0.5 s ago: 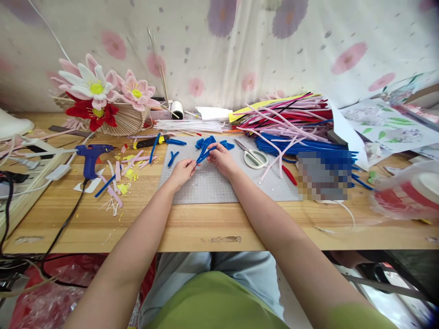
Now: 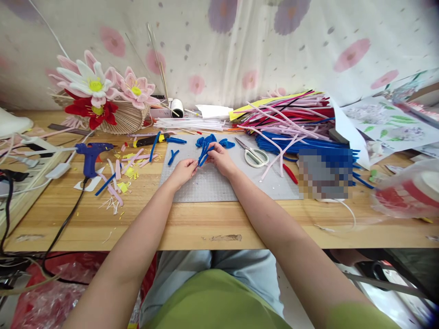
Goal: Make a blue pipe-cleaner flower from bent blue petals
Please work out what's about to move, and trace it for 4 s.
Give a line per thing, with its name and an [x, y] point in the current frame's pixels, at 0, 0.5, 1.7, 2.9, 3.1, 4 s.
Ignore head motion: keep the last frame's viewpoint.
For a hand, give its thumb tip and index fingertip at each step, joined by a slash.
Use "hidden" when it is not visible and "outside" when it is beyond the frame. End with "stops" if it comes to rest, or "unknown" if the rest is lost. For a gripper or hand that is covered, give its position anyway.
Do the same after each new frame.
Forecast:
bunch of short blue pipe cleaners: [202, 156] [204, 154] [199, 165] [205, 169] [197, 161] [196, 162]
left hand: [200, 161]/[201, 168] [199, 161]/[201, 166] [203, 161]/[199, 163] [206, 164]/[199, 163] [199, 158]/[193, 156] [199, 155]/[194, 160]
right hand: [208, 153]/[208, 148] [214, 148]/[215, 143] [201, 163]/[196, 154] [197, 155]/[199, 155] [194, 159]/[197, 148] [197, 164]/[198, 161]

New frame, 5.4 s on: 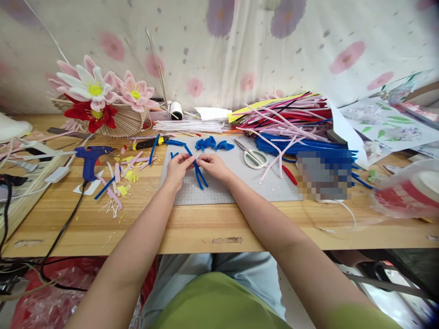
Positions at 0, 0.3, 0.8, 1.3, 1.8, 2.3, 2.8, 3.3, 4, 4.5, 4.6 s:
left hand: [196, 156]/[191, 158] [195, 154]/[188, 158] [201, 165]/[195, 159] [203, 166]/[196, 162] [198, 165]/[200, 166] [200, 162]/[199, 165] [194, 161]/[191, 163] [194, 160]/[192, 163] [202, 166]/[197, 164] stops
right hand: [197, 161]/[202, 168] [197, 163]/[205, 170] [198, 164]/[201, 170] [196, 159]/[199, 163] [196, 157]/[201, 160] [194, 158]/[199, 159] [198, 167]/[200, 168] [198, 168]/[200, 168] [196, 162]/[201, 164] stops

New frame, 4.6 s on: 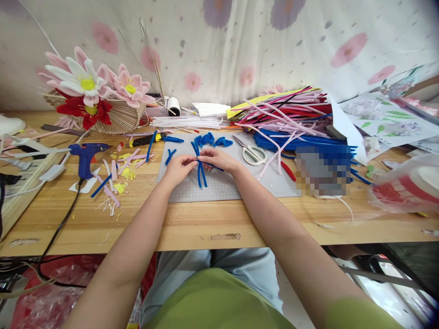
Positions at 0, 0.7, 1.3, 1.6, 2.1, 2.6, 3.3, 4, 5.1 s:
bunch of short blue pipe cleaners: [200, 163] [198, 161] [198, 162] [192, 161] [188, 161] [194, 160] [194, 161] [190, 160] [190, 162]
left hand: [198, 163]/[198, 161] [195, 161]/[196, 160] [199, 162]/[197, 162] [191, 155]/[192, 159] [186, 156]/[188, 158] [192, 159]/[193, 157] [192, 162]/[191, 159] [186, 152]/[185, 152] [197, 159]/[191, 155]
right hand: [196, 159]/[200, 161] [194, 155]/[203, 152] [195, 154]/[201, 147] [194, 157]/[193, 156] [192, 164]/[193, 165] [195, 156]/[195, 155] [195, 160]/[196, 158] [197, 154]/[200, 153] [191, 161]/[196, 152]

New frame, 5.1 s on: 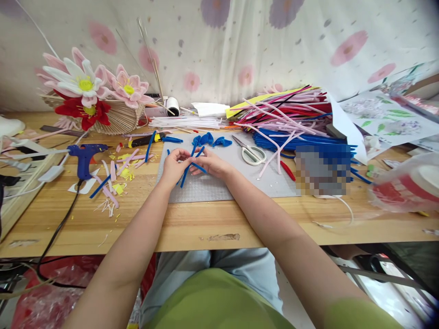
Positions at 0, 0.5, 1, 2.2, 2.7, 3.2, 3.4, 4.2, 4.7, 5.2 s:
bunch of short blue pipe cleaners: [189, 163] [185, 162] [186, 161] [186, 159] [195, 161] [197, 159] [197, 159] [203, 157] [201, 159] [199, 159]
left hand: [196, 159]/[190, 156] [189, 151]/[181, 152] [190, 150]/[184, 153] [189, 151]/[188, 154] [201, 157]/[199, 162] [199, 157]/[200, 160] [199, 160]/[201, 160] [205, 167]/[203, 174] [199, 158]/[205, 163] [198, 156]/[203, 163]
right hand: [190, 161]/[195, 152] [186, 167]/[194, 161] [185, 163]/[193, 161] [188, 164]/[193, 173] [194, 154]/[202, 157] [196, 147]/[203, 153] [196, 149]/[201, 152] [202, 153]/[204, 151] [197, 160]/[201, 155] [197, 161]/[199, 156]

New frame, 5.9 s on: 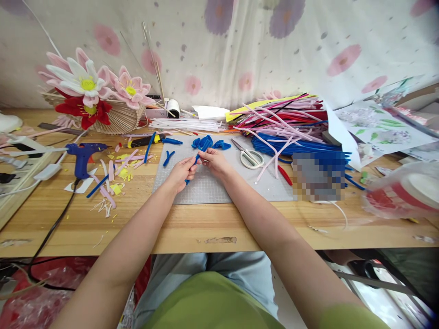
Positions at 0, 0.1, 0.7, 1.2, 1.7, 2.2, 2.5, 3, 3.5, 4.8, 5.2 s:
bunch of short blue pipe cleaners: [197, 158] [198, 158] [194, 157] [193, 157] [193, 156] [192, 160] [193, 159] [196, 156] [185, 157] [189, 158] [189, 160]
left hand: [199, 155]/[201, 163] [199, 155]/[200, 163] [191, 158]/[191, 162] [191, 160]/[189, 158] [196, 161]/[197, 166] [193, 160]/[196, 161] [192, 162]/[193, 160] [197, 165]/[197, 168] [188, 155]/[190, 155] [193, 159]/[188, 155] [193, 156]/[187, 158]
right hand: [197, 151]/[205, 156] [197, 149]/[206, 155] [195, 156]/[198, 155] [192, 155]/[193, 156] [194, 155]/[199, 158] [205, 143]/[204, 135] [194, 156]/[197, 157] [196, 158]/[198, 160] [195, 155]/[196, 157] [193, 160]/[195, 161] [189, 162]/[193, 165]

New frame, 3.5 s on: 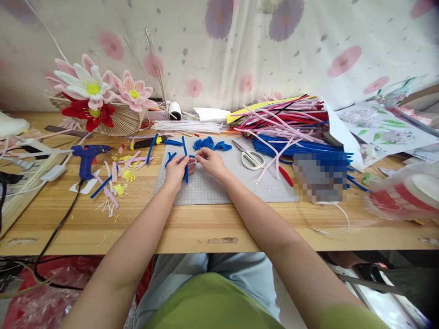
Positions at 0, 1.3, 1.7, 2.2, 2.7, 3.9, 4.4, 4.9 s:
bunch of short blue pipe cleaners: [187, 158] [190, 159] [191, 161] [193, 163] [196, 158] [192, 161] [189, 163] [194, 161]
left hand: [190, 156]/[191, 156] [194, 160]/[189, 156] [194, 157]/[189, 159] [184, 151]/[180, 152] [189, 160]/[190, 160] [189, 156]/[189, 157] [185, 158]/[183, 162] [191, 154]/[191, 154]
right hand: [196, 156]/[197, 158] [194, 161]/[196, 162] [190, 163]/[194, 167] [190, 165]/[193, 171] [198, 159]/[201, 165] [191, 165]/[190, 167] [187, 165]/[188, 173] [193, 160]/[195, 166]

